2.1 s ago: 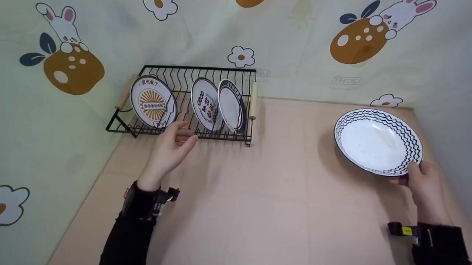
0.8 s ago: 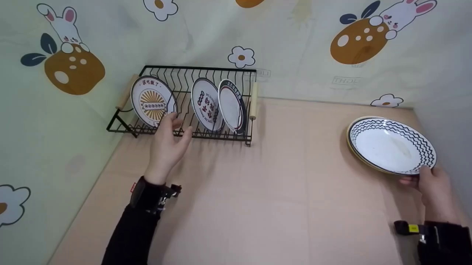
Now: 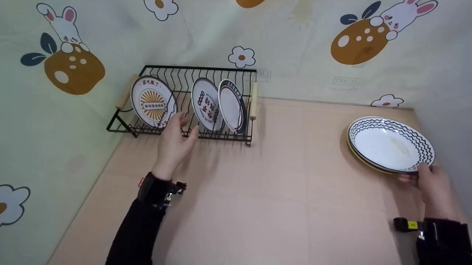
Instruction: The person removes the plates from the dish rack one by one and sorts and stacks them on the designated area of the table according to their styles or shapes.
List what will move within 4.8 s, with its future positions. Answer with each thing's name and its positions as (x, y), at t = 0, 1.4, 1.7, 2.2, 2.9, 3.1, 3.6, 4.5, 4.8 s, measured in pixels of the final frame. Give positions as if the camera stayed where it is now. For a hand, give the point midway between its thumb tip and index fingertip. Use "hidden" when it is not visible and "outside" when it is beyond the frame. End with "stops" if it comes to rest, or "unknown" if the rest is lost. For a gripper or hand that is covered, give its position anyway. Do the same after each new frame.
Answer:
left hand: (188, 121) (191, 116) (192, 112) (193, 107) (193, 105) (191, 104) (194, 107) (196, 110) (196, 113)
right hand: (416, 169) (412, 172) (415, 170) (424, 160) (404, 151) (396, 151) (383, 151) (360, 153) (356, 153)

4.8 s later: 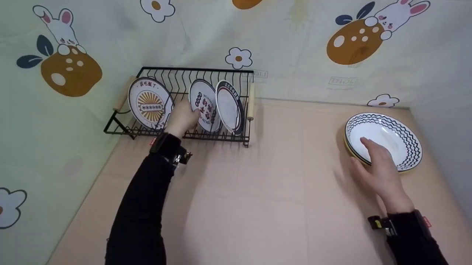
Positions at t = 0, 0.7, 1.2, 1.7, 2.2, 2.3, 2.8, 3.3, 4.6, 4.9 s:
small white plate with red Chinese characters: (204, 106) (204, 106) (205, 106) (196, 96) (190, 88) (187, 86) (178, 80) (188, 84) (232, 105) (243, 110)
left hand: (194, 114) (191, 112) (191, 110) (182, 105) (175, 99) (173, 98) (163, 94) (171, 99) (210, 119) (220, 123)
right hand: (354, 152) (340, 148) (331, 145) (326, 145) (322, 144) (322, 143) (322, 143) (319, 142) (315, 142) (314, 142)

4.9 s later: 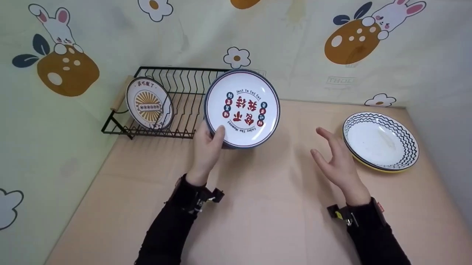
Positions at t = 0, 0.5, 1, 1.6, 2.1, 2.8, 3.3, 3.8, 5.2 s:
small white plate with red Chinese characters: (242, 109) (256, 119) (269, 129) (279, 138) (282, 141) (294, 137) (301, 135) (302, 137) (299, 138)
left hand: (219, 123) (231, 129) (245, 137) (252, 142) (256, 146) (253, 146) (238, 136) (224, 127) (211, 110)
right hand: (313, 142) (310, 143) (306, 145) (305, 147) (309, 149) (320, 145) (326, 146) (327, 147) (322, 149)

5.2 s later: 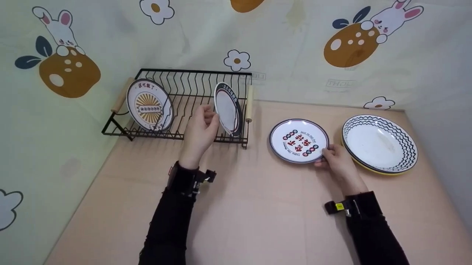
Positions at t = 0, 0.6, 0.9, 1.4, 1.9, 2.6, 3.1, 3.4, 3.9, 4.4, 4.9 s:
small plate with dark green rim and red ring: (228, 109) (228, 109) (228, 109) (228, 109) (228, 109) (229, 110) (228, 109) (229, 109) (227, 107) (227, 105) (220, 94)
left hand: (211, 112) (213, 107) (213, 110) (217, 113) (218, 114) (220, 114) (217, 116) (218, 116) (213, 114) (214, 113) (206, 104)
right hand: (321, 151) (316, 154) (314, 153) (312, 153) (319, 145) (317, 142) (312, 142) (307, 143) (304, 143) stops

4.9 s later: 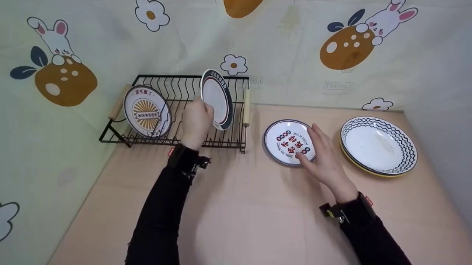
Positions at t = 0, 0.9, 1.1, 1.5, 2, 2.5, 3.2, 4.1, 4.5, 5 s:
small plate with dark green rim and red ring: (217, 99) (219, 92) (226, 96) (239, 106) (254, 116) (262, 121) (273, 129) (299, 124) (301, 127) (299, 134)
left hand: (203, 109) (199, 104) (204, 108) (216, 117) (229, 126) (237, 130) (248, 135) (237, 126) (226, 122) (222, 121)
right hand: (300, 143) (299, 137) (300, 137) (299, 136) (299, 137) (299, 137) (298, 143) (322, 137) (324, 139) (323, 146)

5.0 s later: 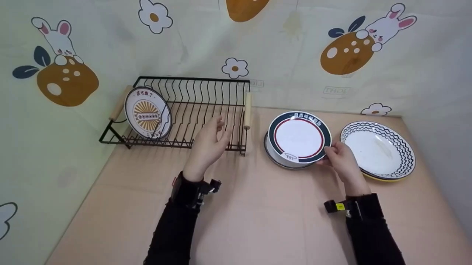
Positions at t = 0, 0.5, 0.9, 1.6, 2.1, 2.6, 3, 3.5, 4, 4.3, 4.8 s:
small plate with dark green rim and red ring: (299, 138) (296, 144) (295, 146) stops
left hand: (223, 124) (220, 125) (219, 125) (215, 124) (212, 122) (205, 121) (189, 122) (167, 122) (150, 122) (140, 120) (131, 119)
right hand: (323, 149) (319, 152) (317, 154) (317, 154) (321, 148) (322, 148) (325, 149) (332, 152) (337, 154) (341, 155) (348, 155)

